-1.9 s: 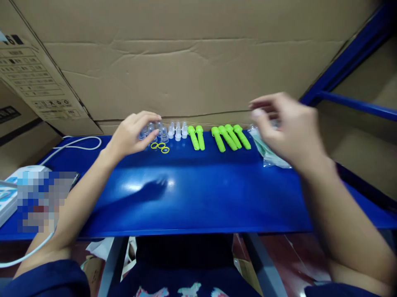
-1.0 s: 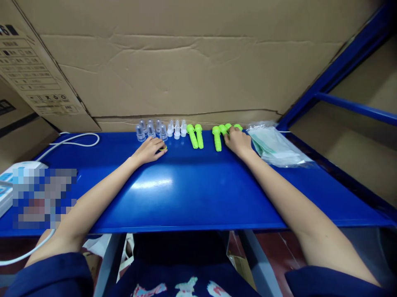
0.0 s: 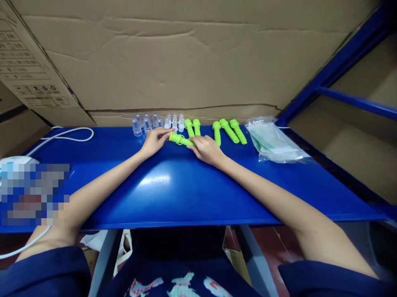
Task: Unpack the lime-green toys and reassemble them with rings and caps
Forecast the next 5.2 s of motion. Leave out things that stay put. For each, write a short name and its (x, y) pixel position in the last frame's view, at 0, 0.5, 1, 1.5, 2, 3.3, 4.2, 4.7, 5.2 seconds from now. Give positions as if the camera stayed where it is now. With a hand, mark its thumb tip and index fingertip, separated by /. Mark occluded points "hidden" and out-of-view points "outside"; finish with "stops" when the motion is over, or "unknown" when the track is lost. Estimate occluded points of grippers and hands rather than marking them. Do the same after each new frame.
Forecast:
lime-green toy handle: (182, 141) (181, 143) (182, 144) (187, 149) (179, 150) (188, 148) (187, 152) (188, 151) (190, 149)
yellow plastic ring: (171, 136) (170, 139) (170, 138) (178, 131) (178, 131) (182, 131) (182, 134) stops
left hand: (170, 134)/(174, 132) (170, 139)/(170, 138) (175, 141)/(172, 139) (179, 134)/(178, 131) (178, 131)/(176, 131) (181, 135)/(180, 133) stops
right hand: (188, 146)/(188, 141) (186, 149)/(187, 143) (185, 150)/(187, 147) (174, 142)/(175, 126) (177, 138)/(176, 129) (182, 136)/(180, 131) (182, 138)/(183, 135) stops

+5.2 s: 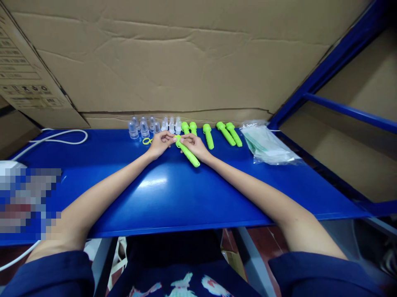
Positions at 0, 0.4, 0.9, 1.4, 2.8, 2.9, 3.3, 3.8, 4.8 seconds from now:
lime-green toy handle: (188, 153) (188, 154) (187, 153) (187, 154) (178, 153) stops
left hand: (180, 140)/(175, 138) (179, 140)/(178, 137) (176, 138)/(176, 134) (179, 141)/(179, 134) (184, 144)/(182, 135) (184, 145)/(182, 135) (183, 151)/(181, 133) stops

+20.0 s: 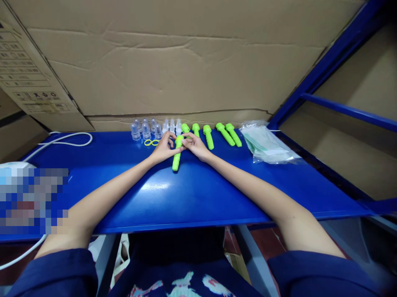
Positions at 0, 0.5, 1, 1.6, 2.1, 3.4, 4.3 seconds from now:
left hand: (184, 150)/(176, 140) (183, 150)/(175, 140) (180, 147)/(174, 141) (180, 145)/(177, 139) stops

